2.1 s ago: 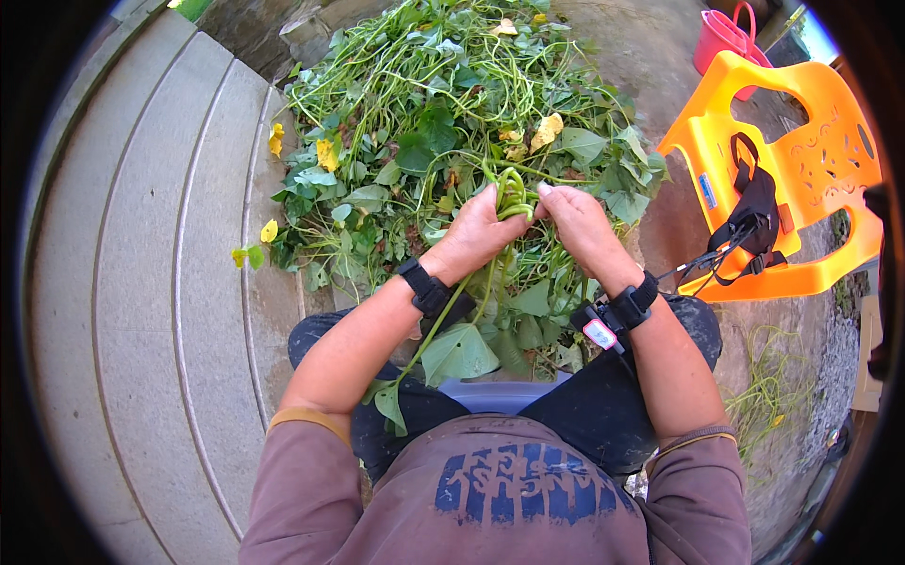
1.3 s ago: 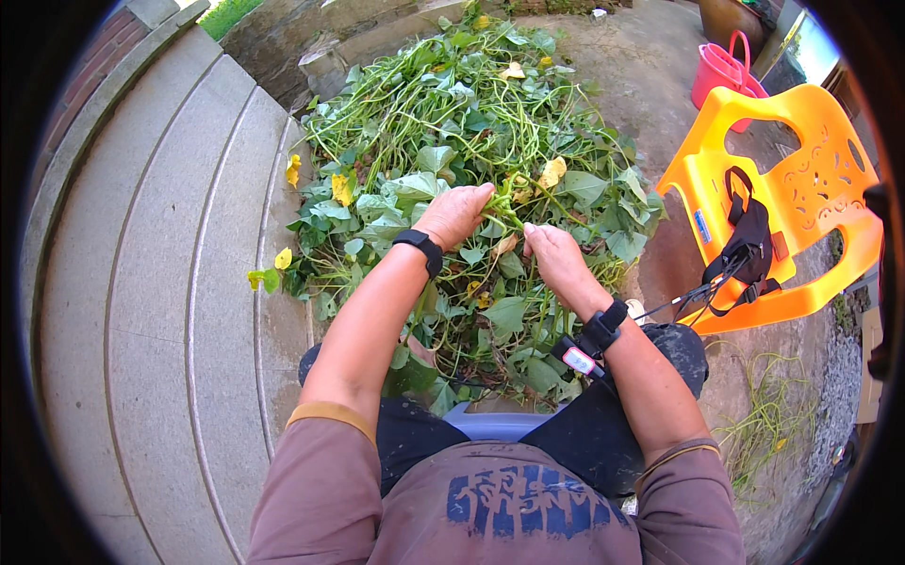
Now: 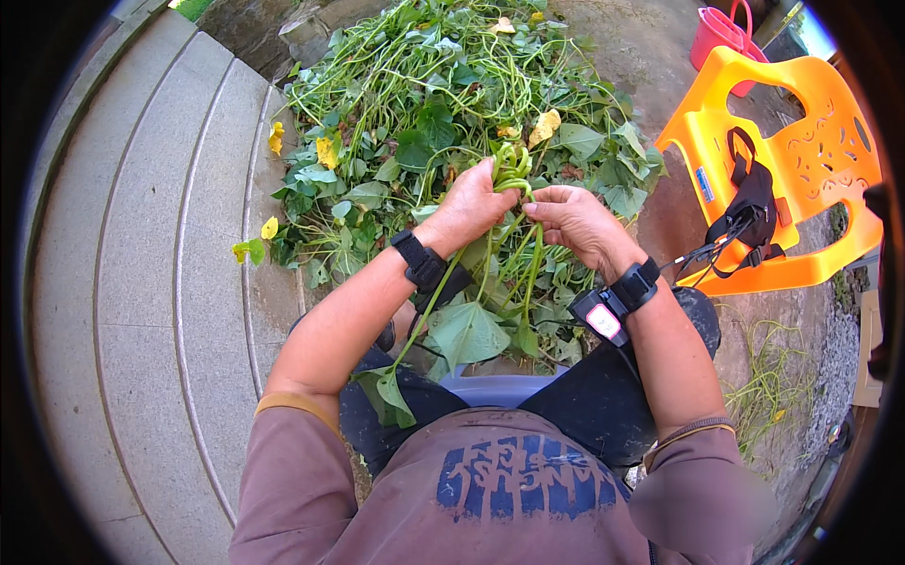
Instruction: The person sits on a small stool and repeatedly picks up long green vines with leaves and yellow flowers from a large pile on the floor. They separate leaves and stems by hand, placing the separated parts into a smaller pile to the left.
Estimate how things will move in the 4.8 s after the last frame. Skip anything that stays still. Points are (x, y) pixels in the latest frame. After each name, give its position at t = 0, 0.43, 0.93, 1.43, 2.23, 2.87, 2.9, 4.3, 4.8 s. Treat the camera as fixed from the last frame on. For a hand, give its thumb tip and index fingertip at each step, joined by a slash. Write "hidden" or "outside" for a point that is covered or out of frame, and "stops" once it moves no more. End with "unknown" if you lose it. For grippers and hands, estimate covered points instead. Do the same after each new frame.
thick bunch of leafy green stalks: (495, 201) (477, 195) (504, 217) (483, 203) (505, 211) (203, 367) (199, 380) (308, 385) (273, 405)
short curved green vine piece: (527, 195) (533, 183) (534, 202) (535, 176) (533, 161) (573, 102) (573, 102) (515, 160) (513, 197)
left hand: (517, 192)/(514, 176) (498, 187)/(498, 174) (515, 215)/(511, 199) (513, 202)/(511, 192) (527, 175)/(532, 179) (134, 371)/(146, 372) (134, 383)/(146, 385) (298, 384)/(303, 390) (253, 402)/(241, 403)
right hand: (527, 203)/(526, 203) (532, 194)/(529, 191) (528, 207)/(524, 208) (535, 188)/(529, 184) (549, 153)/(533, 156) (574, 103)/(560, 103) (573, 104)/(560, 105) (514, 168)/(506, 168) (501, 219)/(493, 217)

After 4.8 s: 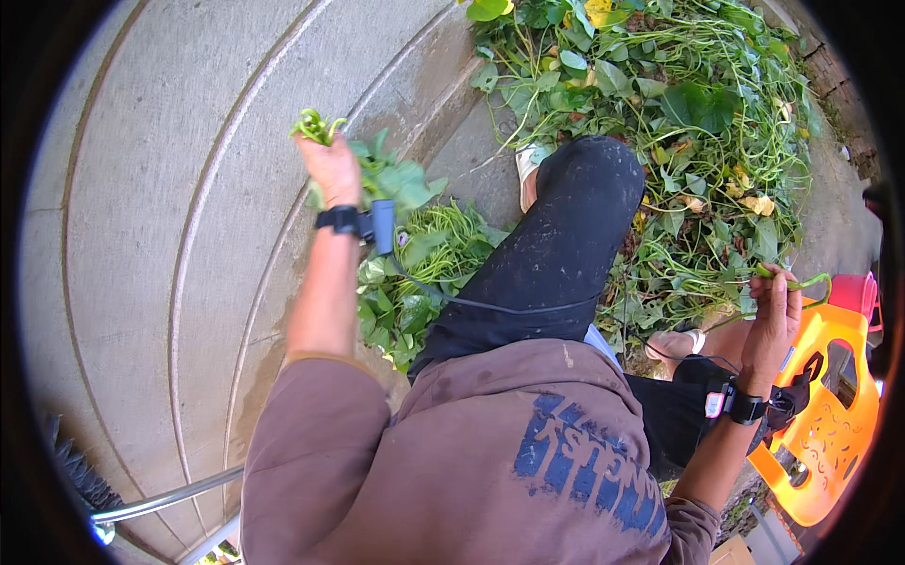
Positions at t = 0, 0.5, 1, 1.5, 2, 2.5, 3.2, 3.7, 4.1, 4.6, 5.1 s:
thick bunch of leafy green stalks: (353, 158) (363, 270) (395, 262) hidden hidden hidden hidden hidden hidden hidden hidden
short curved green vine piece: (799, 284) (800, 284) (837, 303) hidden hidden hidden hidden hidden hidden hidden hidden
long thin green-brown vine: hidden hidden hidden hidden hidden hidden (661, 143) (702, 164) (747, 232) (767, 223) (734, 211)
left hand: (333, 136)/(314, 127) (380, 248)/(377, 239) (425, 252)/(388, 234) (414, 125)/(408, 109) (695, 95)/(695, 79) (774, 112)/(775, 116) (658, 138)/(652, 133) (677, 171)/(670, 169) (729, 240)/(731, 236) (744, 210)/(738, 224) (729, 201)/(721, 202)
right hand: (781, 281)/(772, 268) (788, 285)/(781, 272) (812, 302)/(806, 288) unknown

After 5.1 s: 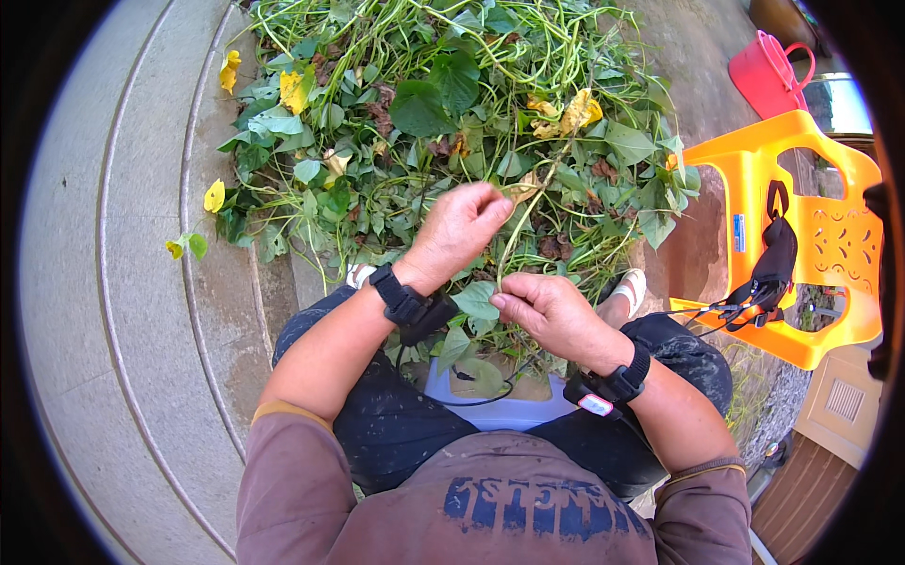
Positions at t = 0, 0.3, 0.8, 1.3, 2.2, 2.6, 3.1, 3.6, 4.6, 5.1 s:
long thin green-brown vine: (526, 215) (534, 219) (556, 228) (572, 225) (629, 228) (606, 203) (498, 183) (514, 185) (557, 183) (572, 172)
small bunch of leafy green stalks: hidden (513, 200) (468, 157) (536, 203) (467, 165) (502, 214) (447, 189) (385, 144) (406, 156) (504, 247)
left hand: (512, 208)/(508, 211) (526, 200)/(525, 196) (481, 137)/(485, 148) (558, 174)/(557, 181) (482, 143)/(472, 151) (543, 185)/(547, 197) (479, 167)/(491, 175) (407, 119)/(416, 122) (454, 130)/(441, 145) (551, 247)/(552, 250)
right hand: (499, 303)/(510, 305) (504, 315)/(518, 319) (530, 350)/(546, 358) (545, 358)/(553, 365) (620, 246)/(608, 264) (620, 168)/(601, 182) (518, 215)/(513, 217) (538, 229)/(527, 243) (565, 206)/(551, 212) (578, 187)/(563, 191)

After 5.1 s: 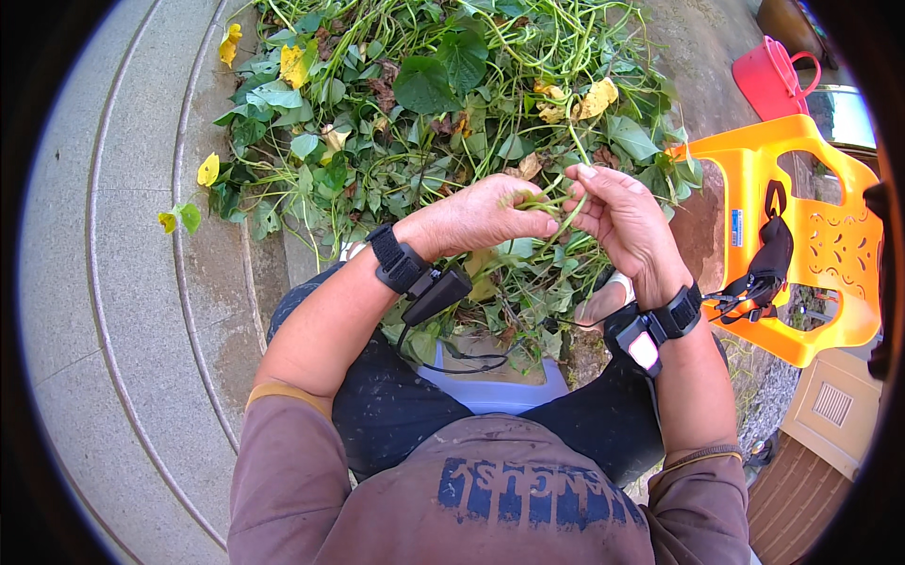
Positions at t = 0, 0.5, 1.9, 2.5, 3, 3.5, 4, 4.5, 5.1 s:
long thin green-brown vine: (581, 153) (606, 143) (621, 148) (658, 149) (657, 144) (666, 160) (685, 186) (628, 214) (555, 332)
small bunch of leafy green stalks: (512, 223) (505, 220) (475, 204) (461, 173) (479, 196) (451, 208) (158, 397) (322, 456) (340, 411)
left hand: (560, 224)/(560, 228) (543, 210)/(540, 223) (484, 132)/(500, 145) (479, 119)/(512, 155) (509, 172)/(513, 187) (440, 143)/(454, 159) (94, 369)/(106, 366) (326, 423)/(318, 421) (367, 404)/(336, 402)
right hand: (587, 167)/(572, 170) (609, 158)/(591, 158) (627, 142)/(607, 139) (645, 143)/(626, 141) (658, 137)/(639, 133) (679, 138)/(660, 129) (709, 149)/(691, 131) (681, 174)/(663, 160) (651, 257)/(633, 231)

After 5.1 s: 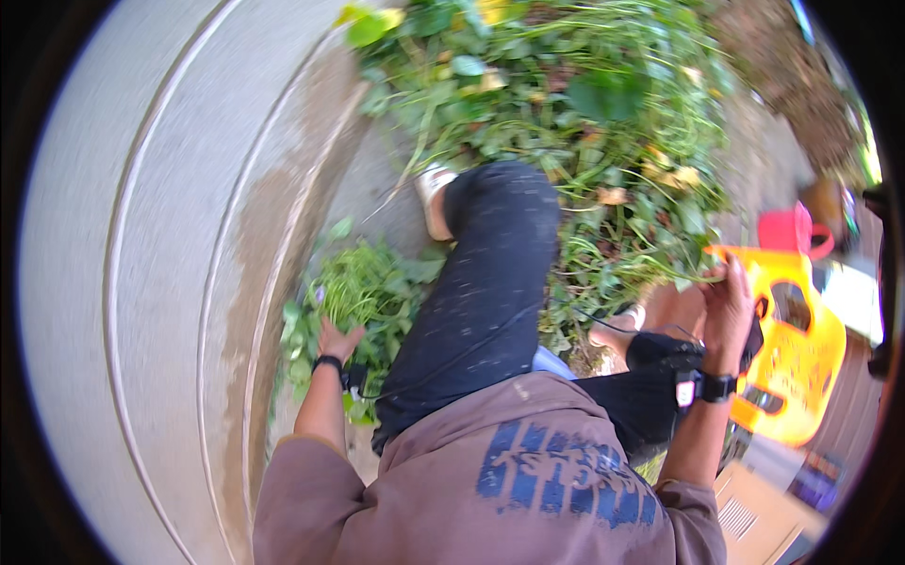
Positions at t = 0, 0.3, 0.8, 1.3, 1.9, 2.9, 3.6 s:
long thin green-brown vine: (714, 271) (758, 301) (700, 297) (853, 264) hidden (741, 561) (703, 520)
left hand: (358, 332)/(320, 317) (345, 326)/(320, 320) (653, 236)/(630, 239) (839, 194)/(825, 177) unknown
right hand: (737, 267)/(727, 253) (738, 308)/(725, 293) (646, 381)/(648, 372) (690, 318)/(695, 277) (758, 289)/(756, 270) outside (758, 437)/(758, 430)

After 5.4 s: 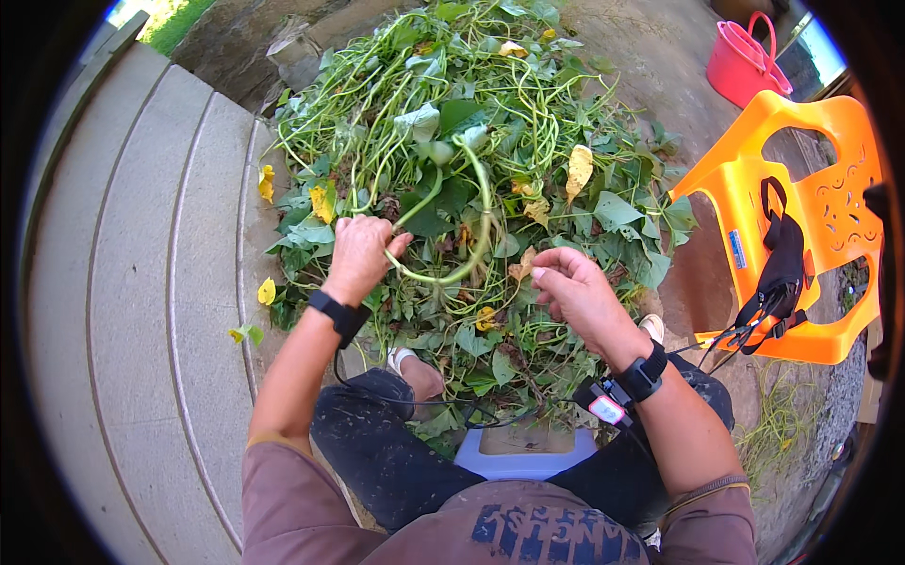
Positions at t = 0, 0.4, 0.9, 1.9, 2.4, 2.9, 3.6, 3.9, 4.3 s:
long thick curved green vine: (445, 278) (513, 446) (548, 394) (570, 411) (602, 384) (639, 368) (646, 358) (654, 359) (620, 386)
few green leaf stalks: hidden hidden hidden (445, 275) (509, 340) (367, 299) (529, 382) (499, 374) (397, 313)
left hand: (412, 238)/(389, 242) (496, 383)/(472, 387) (536, 353)/(540, 335) (455, 279)/(456, 278) (538, 345)/(552, 329) (388, 290)/(384, 288) (528, 390)/(540, 379) (523, 374)/(522, 379) (414, 283)/(418, 298)
right hand: (540, 267)/(536, 264) (657, 255)/(648, 243) (539, 406)/(536, 399) (582, 411)/(562, 428) (616, 379)/(591, 399) (648, 361)/(624, 379) (656, 353)/(630, 372) (662, 355)/(637, 372) (623, 404)/(604, 409)

